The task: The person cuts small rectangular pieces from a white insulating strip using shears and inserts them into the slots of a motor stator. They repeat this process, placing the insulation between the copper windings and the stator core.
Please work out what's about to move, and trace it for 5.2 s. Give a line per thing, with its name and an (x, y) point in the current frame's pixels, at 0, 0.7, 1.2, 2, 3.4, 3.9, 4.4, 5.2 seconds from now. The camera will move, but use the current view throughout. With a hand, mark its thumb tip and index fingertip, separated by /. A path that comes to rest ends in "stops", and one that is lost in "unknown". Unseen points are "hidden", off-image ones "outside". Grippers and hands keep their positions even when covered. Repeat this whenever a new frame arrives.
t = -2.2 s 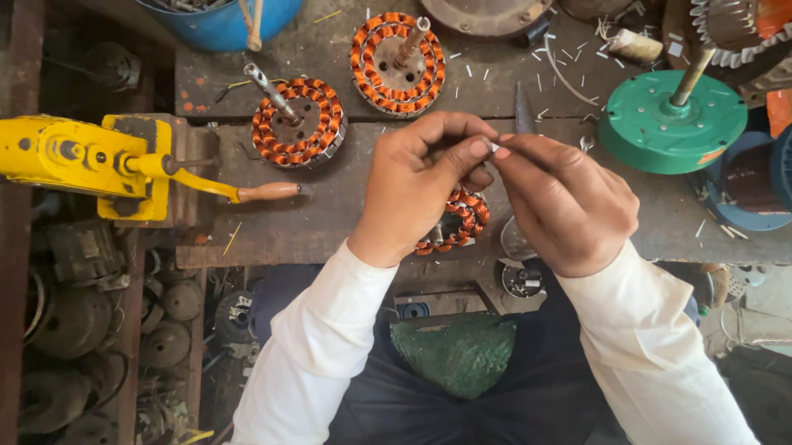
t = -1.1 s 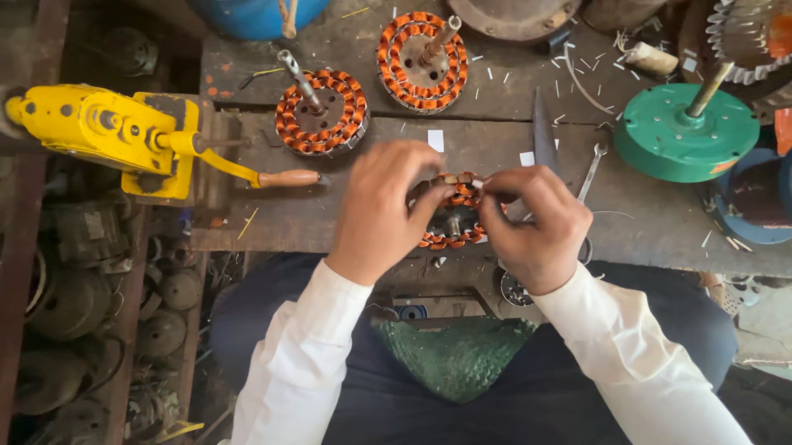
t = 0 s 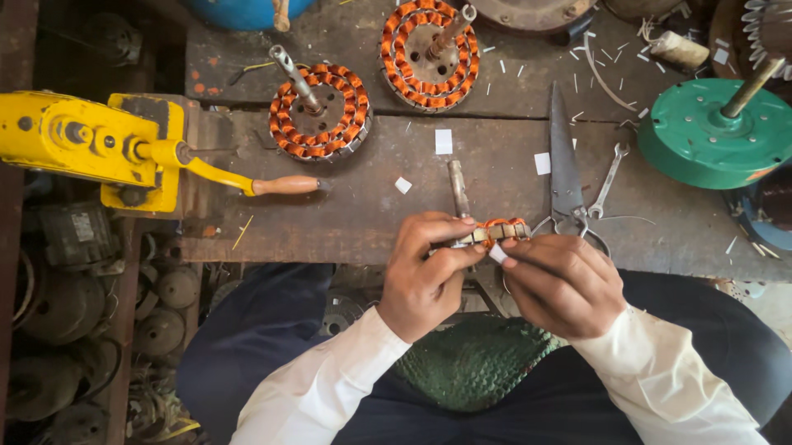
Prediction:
copper-wound motor stator with shaft: (485, 234) (466, 232) (457, 227) (454, 232) (465, 217) (467, 227) stops
small folded white insulation piece: (497, 253) (496, 262) hidden hidden (493, 233) (479, 244) (481, 248) (484, 247)
left hand: (468, 251)/(476, 251) (489, 277)/(473, 206) (451, 251)/(466, 199) (468, 248)/(473, 207) (447, 235)/(456, 230) (451, 243)/(457, 242) stops
right hand: (507, 259)/(512, 256) (505, 268)/(517, 260) (493, 242)/(487, 227) (498, 248)/(492, 229) (500, 235)/(514, 225) (494, 256)/(492, 246) (502, 259)/(496, 249) (493, 257)/(499, 246)

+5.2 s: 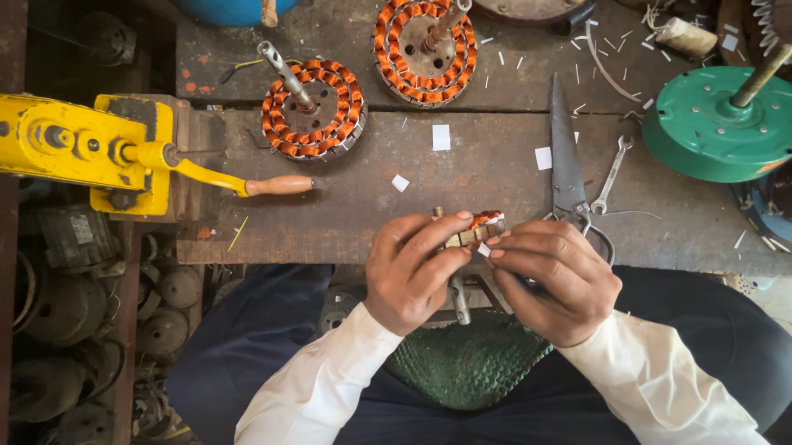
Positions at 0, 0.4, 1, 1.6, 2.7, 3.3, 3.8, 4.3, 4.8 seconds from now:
copper-wound motor stator with shaft: (467, 234) (474, 233) (473, 233) (470, 236) (453, 233) (466, 226) (467, 203) (477, 208) (484, 220)
left hand: (454, 250)/(459, 248) (458, 254)/(464, 247) (454, 247)/(458, 248) (467, 248)/(453, 236) (473, 255)/(446, 199) (462, 226)/(467, 178) (455, 212)/(453, 170) (462, 218)/(460, 209) (467, 230)/(467, 220)
right hand: (493, 259)/(499, 249) (494, 259)/(494, 249) (501, 260)/(492, 243) (478, 254)/(487, 221) (503, 226)/(528, 187) (466, 258)/(484, 207) (494, 222)/(483, 176) (496, 237)/(498, 186) (491, 244)/(501, 197)

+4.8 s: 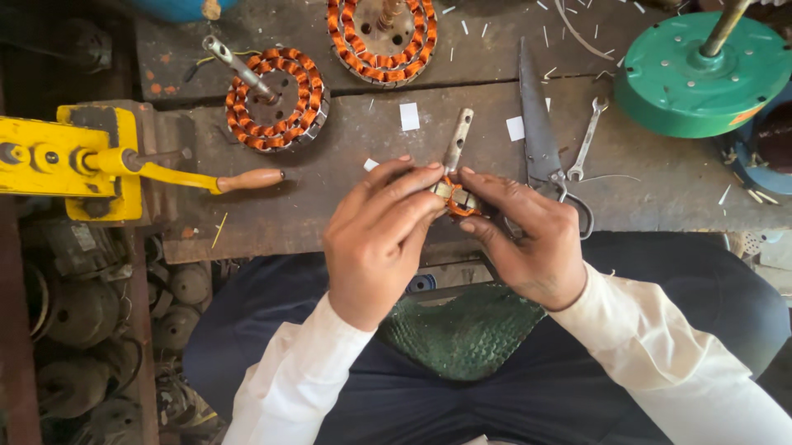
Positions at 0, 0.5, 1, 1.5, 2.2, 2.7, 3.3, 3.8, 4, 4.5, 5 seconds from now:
copper-wound motor stator with shaft: (454, 198) (446, 203) (445, 200) (447, 207) (458, 197) (455, 201) (428, 166) (444, 167) stops
large metal shears: (543, 148) (543, 148) (543, 148) (543, 148) (543, 148) (543, 148) (543, 148) (570, 161) (704, 124) outside (685, 243)
short white insulation strip: (516, 129) (516, 129) (516, 129) (516, 129) (516, 129) (516, 129) (516, 129) (516, 129) (516, 129) (525, 113) (540, 88)
left hand: (437, 210)/(433, 199) (431, 214)/(422, 206) (432, 211)/(425, 201) (432, 214)/(426, 205) (444, 212)/(437, 208) (437, 210)/(434, 214) (424, 163)/(403, 137) (463, 152)/(453, 123) (515, 181)/(535, 149) (533, 154)/(530, 131) (517, 101)/(506, 61)
right hand: (466, 223)/(470, 173) (463, 232)/(464, 181) (463, 232)/(468, 182) (461, 234)/(466, 187) (498, 208)/(478, 196) (478, 211)/(464, 207) (545, 150)/(548, 132) (557, 211)/(581, 149) (642, 195)/(689, 111) (755, 176)/outside (669, 295)/(574, 219)

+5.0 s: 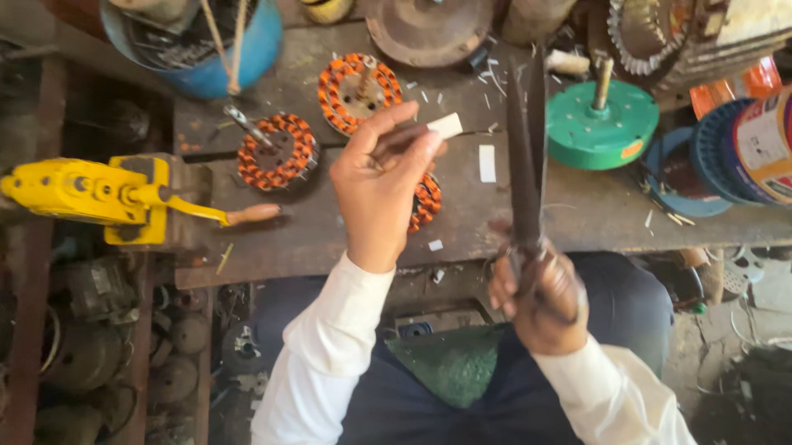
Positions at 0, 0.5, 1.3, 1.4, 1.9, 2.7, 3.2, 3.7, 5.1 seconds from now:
large metal shears: (528, 210) (464, 235) (480, 243) (481, 244) (493, 190) (455, 170) stops
short white insulation strip: (444, 127) (431, 150) (446, 162) (446, 161) (382, 119) (418, 138) (429, 143) (418, 141) (419, 138)
left hand: (430, 136)/(420, 112) (423, 160)/(423, 143) (440, 165)/(441, 151) (439, 166)/(441, 148) (380, 132)/(375, 115) (408, 141)/(410, 128) (420, 147)/(427, 134) (415, 142)/(416, 136) (415, 139)/(415, 132)
right hand: (556, 265)/(499, 225) (449, 311)/(448, 250) (462, 305)/(460, 254) (462, 305)/(464, 252) (493, 230)/(518, 202) (433, 150)/(432, 131) (439, 146)/(440, 138) (429, 145)/(434, 138) (425, 147)/(431, 133)

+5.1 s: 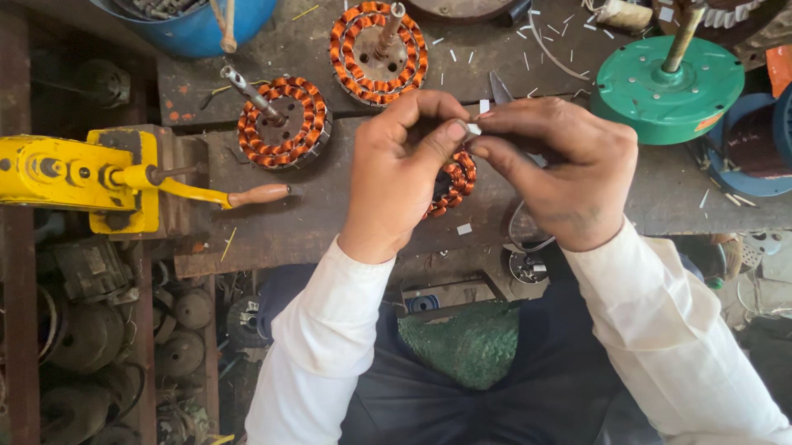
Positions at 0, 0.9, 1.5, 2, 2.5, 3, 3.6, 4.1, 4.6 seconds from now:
copper-wound motor stator with shaft: (445, 185) (445, 185) (427, 195) (439, 202) (441, 201) (446, 204) (450, 201) (445, 197) (444, 193)
short white insulation strip: (474, 129) (448, 152) (453, 204) (464, 215) (466, 217) (467, 215) (468, 213) (465, 207) (463, 207)
left hand: (463, 127)/(464, 117) (413, 191)/(378, 138) (432, 219)/(427, 205) (439, 221)/(441, 211) (437, 226)/(442, 214) (446, 231)/(454, 217) (447, 232)/(457, 211) (449, 220)/(448, 211) (459, 214)/(443, 208)
right hand: (479, 139)/(491, 122) (464, 162)/(465, 145) (472, 218)/(458, 210) (484, 226)/(474, 219) (484, 228)/(477, 217) (480, 225)/(477, 217) (483, 224)/(476, 211) (483, 223)/(470, 203) (475, 212)/(484, 189)

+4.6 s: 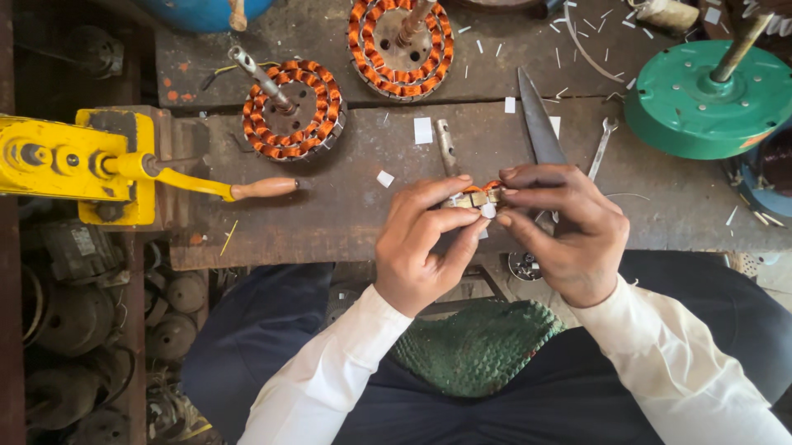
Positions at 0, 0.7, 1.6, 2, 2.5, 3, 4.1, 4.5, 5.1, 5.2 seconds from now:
copper-wound motor stator with shaft: (475, 199) (476, 212) (477, 236) (476, 239) (474, 238) (471, 241) (444, 189) stops
large metal shears: (544, 146) (544, 146) (544, 146) (544, 146) (544, 146) (544, 146) (544, 146) (552, 185) (610, 209) (646, 203)
left hand: (483, 219)/(468, 212) (489, 224)/(468, 224) (490, 264)/(489, 231) (492, 268)/(491, 237) (476, 259)/(477, 247) (475, 270)/(458, 269) (413, 155)/(430, 161) (387, 146)/(398, 138) (392, 198)/(379, 183) (458, 249)/(451, 237)
right hand: (499, 217)/(512, 193) (498, 220)/(515, 212) (490, 258)/(513, 238) (492, 261)/(517, 240) (491, 280)/(519, 255) (486, 285)/(510, 268) (476, 195)/(481, 159) (550, 200)/(564, 166) (605, 252)/(625, 187) (635, 264)/(669, 190)

